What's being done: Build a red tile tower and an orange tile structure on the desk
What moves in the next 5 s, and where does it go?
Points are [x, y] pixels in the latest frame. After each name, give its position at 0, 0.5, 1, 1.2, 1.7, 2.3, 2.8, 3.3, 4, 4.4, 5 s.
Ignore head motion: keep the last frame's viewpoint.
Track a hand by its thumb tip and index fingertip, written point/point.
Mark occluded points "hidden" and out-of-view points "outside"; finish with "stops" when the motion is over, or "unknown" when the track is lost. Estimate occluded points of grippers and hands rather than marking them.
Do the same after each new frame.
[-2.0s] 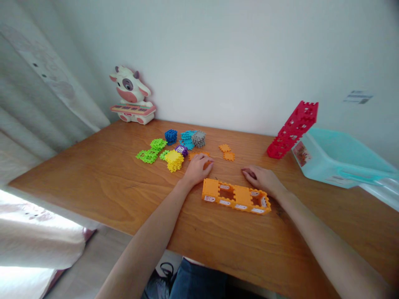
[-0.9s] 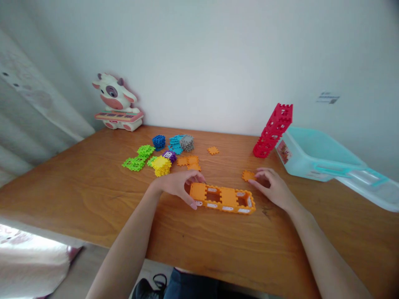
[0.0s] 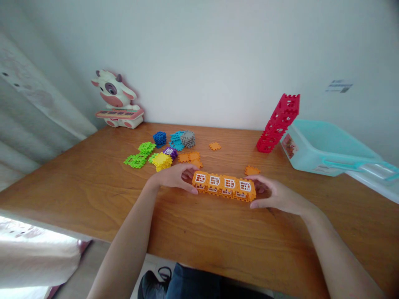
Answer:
orange tile structure with white windows: [224, 186] [223, 187] [223, 187] [227, 187] [233, 189] [234, 190] [228, 188] [223, 189] [223, 189] [222, 188] [229, 189]
orange square tile: [252, 171] [252, 171] [252, 171] [252, 172] [271, 163] [251, 172] [231, 178] [224, 182] [221, 184] [219, 184] [223, 185]
left hand: [198, 191]/[202, 177] [201, 177]/[197, 180] [199, 193]/[200, 180] [204, 194]/[204, 181] [220, 194]/[220, 173] [225, 181]/[226, 165] [228, 177]/[228, 168] [214, 198]/[215, 187] [217, 197]/[219, 196] [216, 194]/[214, 192] [200, 167]/[197, 163]
right hand: [250, 202]/[242, 182] [249, 183]/[244, 183] [253, 176]/[252, 168] [254, 178]/[252, 172] [276, 159]/[267, 164] [253, 175]/[250, 159] [232, 188]/[229, 173] [229, 190]/[224, 179] [225, 193]/[217, 187] [227, 193]/[217, 188] [253, 177]/[248, 171]

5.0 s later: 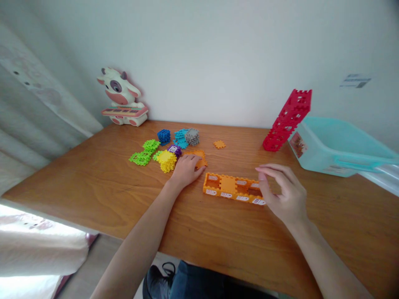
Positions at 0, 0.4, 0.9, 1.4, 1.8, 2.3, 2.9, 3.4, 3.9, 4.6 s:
orange tile structure with white windows: [234, 189] [234, 189] [236, 192] [241, 190] [236, 184] [235, 182] [229, 164] [215, 153] [231, 158] [231, 176]
orange square tile: [228, 184] [228, 184] [229, 185] [230, 186] [224, 182] [224, 181] hidden hidden [220, 168] [221, 178]
orange square tile: [201, 163] [227, 161] [239, 189] [278, 165] [285, 161] [281, 161] [283, 162] [279, 164] [275, 164] [271, 165]
left hand: [204, 166]/[202, 161] [223, 166]/[221, 160] [236, 183]/[240, 189] [236, 195]/[237, 178] [231, 192]/[229, 175] [230, 191]/[228, 173] [224, 162]/[224, 162] [215, 156]/[214, 156] [229, 176]/[217, 155] [228, 183]/[226, 174]
right hand: [261, 176]/[256, 170] [246, 187]/[252, 171] [240, 195]/[242, 181] [273, 174]/[277, 159] [299, 157]/[281, 160] [276, 164]/[274, 165] [278, 163]/[279, 165] [274, 164]/[273, 166] [270, 166]/[270, 167] [264, 168]/[267, 166]

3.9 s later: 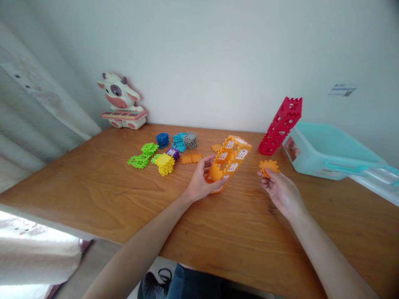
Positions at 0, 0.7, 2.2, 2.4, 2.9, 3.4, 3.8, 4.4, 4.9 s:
orange tile structure with white windows: [227, 162] [228, 179] [238, 216] [234, 214] [220, 206] [220, 202] [228, 199] [230, 188] [231, 188]
orange square tile: [216, 171] [218, 181] [239, 219] [235, 216] [219, 207] [216, 204] [214, 194] [228, 173] [228, 173]
orange square tile: [269, 168] [265, 169] [261, 165] [262, 165] [254, 174] [255, 171] [253, 175] [241, 183] [232, 184]
left hand: [226, 179]/[214, 158] [225, 186]/[223, 177] [236, 196]/[233, 181] [235, 196]/[233, 180] [230, 191]/[233, 181] [223, 204]/[227, 180] [209, 203]/[231, 188] [223, 181]/[226, 181] [230, 189]/[228, 190]
right hand: [264, 169]/[265, 170] [259, 171]/[261, 169] [263, 170]/[263, 166] [264, 171]/[265, 164] [259, 171]/[256, 171] [254, 174]/[253, 172] [253, 176]/[249, 175] [240, 187]/[238, 183] [236, 188]/[234, 188]

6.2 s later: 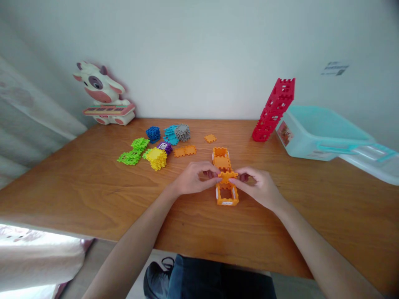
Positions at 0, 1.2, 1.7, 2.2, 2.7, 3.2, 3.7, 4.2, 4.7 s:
orange square tile: [228, 176] [223, 166] [190, 142] [191, 142] [206, 153] [211, 158] [215, 162] [226, 170] [222, 165]
orange square tile: [210, 138] [210, 138] [210, 138] [221, 138] [234, 138] [253, 155] [256, 162] [256, 164] [252, 163]
left hand: [221, 180]/[220, 178] [217, 167]/[214, 171] [188, 141]/[187, 149] [188, 140]/[187, 149] [204, 150]/[200, 160] [208, 156]/[205, 164] [213, 159]/[208, 166] [225, 169]/[217, 174] [221, 163]/[216, 169]
right hand: [231, 180]/[231, 178] [242, 167]/[236, 167] [219, 138]/[220, 139] unknown

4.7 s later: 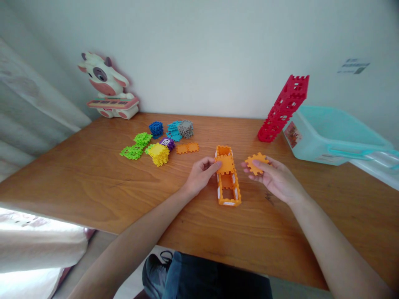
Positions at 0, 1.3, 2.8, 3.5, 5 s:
orange square tile: [225, 164] [225, 164] [205, 164] [220, 187] [216, 187]
orange square tile: [257, 164] [246, 166] [254, 162] [243, 188] [237, 189]
left hand: [224, 162]/[218, 168] [224, 161]/[218, 168] [206, 152]/[216, 157] [221, 202]/[225, 179] [217, 201]/[228, 175]
right hand: [251, 163]/[250, 161] [241, 173]/[245, 157] [257, 159]/[249, 157] [243, 208]/[239, 178] [235, 206]/[232, 178]

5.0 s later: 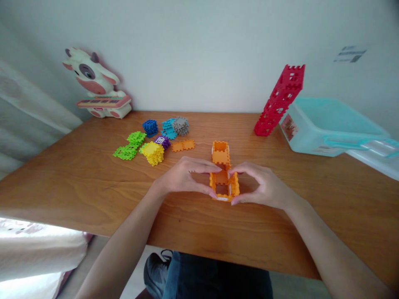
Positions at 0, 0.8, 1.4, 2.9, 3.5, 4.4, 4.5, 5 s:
pair of orange tiles: [183, 145] [183, 145] [183, 145] [192, 157] [195, 160] [199, 151] [199, 150] [232, 202]
left hand: [214, 199]/[224, 171] [218, 202]/[228, 178] [216, 198]/[229, 175] [198, 161]/[198, 151] [197, 165]/[198, 155] [202, 153]/[205, 147] [204, 153]/[205, 146] [235, 229]/[236, 190]
right hand: [232, 203]/[228, 174] [234, 200]/[228, 173] [233, 199]/[229, 175] [250, 162]/[240, 156] [248, 163]/[238, 156] [245, 162]/[239, 155] [246, 162]/[240, 155] [244, 187]/[233, 197]

